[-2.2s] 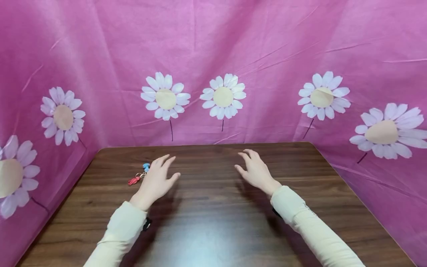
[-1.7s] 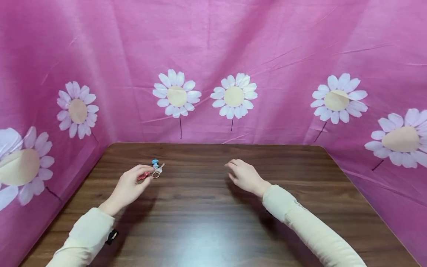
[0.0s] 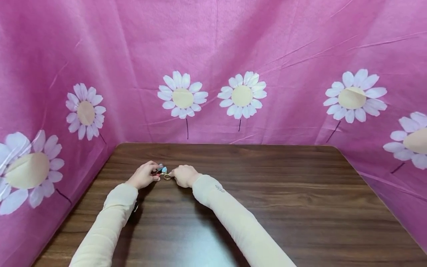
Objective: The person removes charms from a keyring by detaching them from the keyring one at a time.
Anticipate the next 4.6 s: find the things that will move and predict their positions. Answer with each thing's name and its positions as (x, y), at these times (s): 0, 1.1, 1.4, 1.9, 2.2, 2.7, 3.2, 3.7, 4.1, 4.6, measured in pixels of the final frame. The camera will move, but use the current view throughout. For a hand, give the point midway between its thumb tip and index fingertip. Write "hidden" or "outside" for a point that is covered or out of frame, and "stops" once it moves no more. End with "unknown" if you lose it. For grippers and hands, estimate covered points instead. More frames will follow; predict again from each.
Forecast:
keyring with key and blue charm: (165, 174) (173, 179) (174, 182) (185, 180) (197, 178) (230, 188) (240, 193) (240, 189) (238, 184) (238, 183)
red charm: (156, 174) (162, 185) (164, 189) (175, 186) (186, 188) (220, 202) (233, 206) (234, 201) (234, 198) (235, 193)
left hand: (163, 174) (172, 179) (174, 183) (185, 181) (196, 179) (231, 192) (243, 190) (239, 185) (237, 180) (238, 179)
right hand: (175, 179) (183, 184) (184, 185) (196, 177) (209, 171) (237, 180) (244, 183) (244, 182) (239, 187) (241, 183)

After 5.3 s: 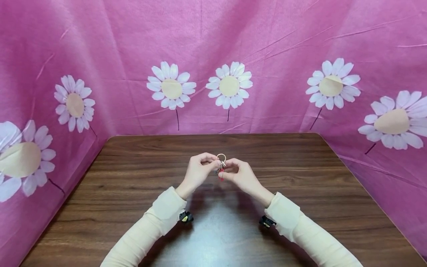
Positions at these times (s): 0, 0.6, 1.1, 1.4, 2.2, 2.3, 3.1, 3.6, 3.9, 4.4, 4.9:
keyring with key and blue charm: (221, 163) (221, 167) (222, 167) (223, 168) (226, 176) (227, 174) (227, 179) (226, 176) stops
red charm: (222, 176) hidden hidden hidden hidden hidden hidden (240, 166) (242, 168) (239, 168) (238, 170)
left hand: (224, 162) (222, 163) (224, 163) (224, 162) (228, 171) (228, 168) (233, 171) (228, 169) (226, 167) stops
right hand: (224, 171) (228, 169) (231, 166) (232, 167) (233, 167) (232, 168) (233, 169) (236, 167) (236, 170) stops

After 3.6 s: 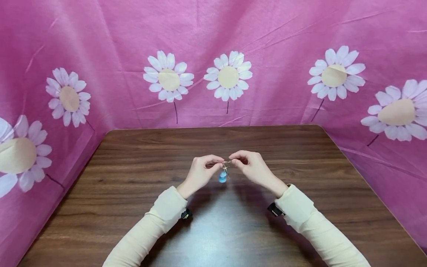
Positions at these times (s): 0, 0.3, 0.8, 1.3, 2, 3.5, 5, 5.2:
red charm: (239, 161) (240, 162) (238, 162) (236, 165) (235, 168) (234, 171) (240, 167) (241, 165)

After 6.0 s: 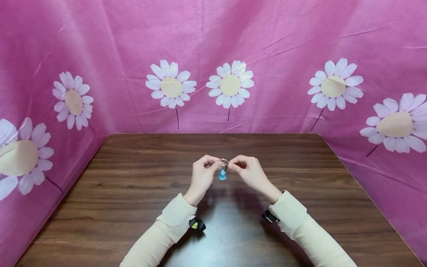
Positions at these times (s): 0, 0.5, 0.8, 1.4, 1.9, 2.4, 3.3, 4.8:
keyring with key and blue charm: (223, 168) (222, 170) (225, 179) (216, 175) (214, 172) (216, 171) (221, 181) (214, 168)
left hand: (226, 164) (223, 164) (229, 172) (220, 169) (216, 163) (219, 163) (224, 174) (216, 163)
right hand: (232, 167) (231, 169) (232, 171) (227, 174) (224, 170) (226, 169) (229, 174) (228, 168)

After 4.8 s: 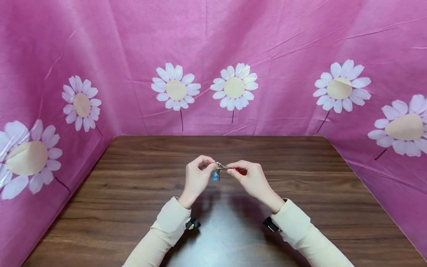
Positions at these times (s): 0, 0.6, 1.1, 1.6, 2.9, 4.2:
keyring with key and blue charm: (218, 170) (224, 182) (222, 181) (218, 177) (209, 180) (209, 188)
red charm: (236, 169) (238, 173) (236, 173) (233, 171) (242, 153) (242, 156)
left hand: (219, 164) (228, 173) (228, 172) (222, 169) (216, 175) (214, 183)
right hand: (231, 170) (233, 175) (233, 174) (233, 173) (246, 154) (248, 156)

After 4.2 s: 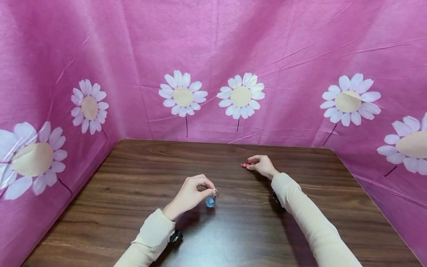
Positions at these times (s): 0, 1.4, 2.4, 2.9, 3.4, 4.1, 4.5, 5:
keyring with key and blue charm: (213, 197) (215, 186) (226, 185) (227, 185) (229, 187) (232, 186) (232, 189) (234, 193)
left hand: (219, 193) (217, 180) (227, 181) (224, 181) (225, 182) (229, 184) (229, 186) (232, 192)
right hand: (252, 165) (236, 193) (225, 193) (232, 190) (236, 191) (237, 188) (238, 191) (237, 195)

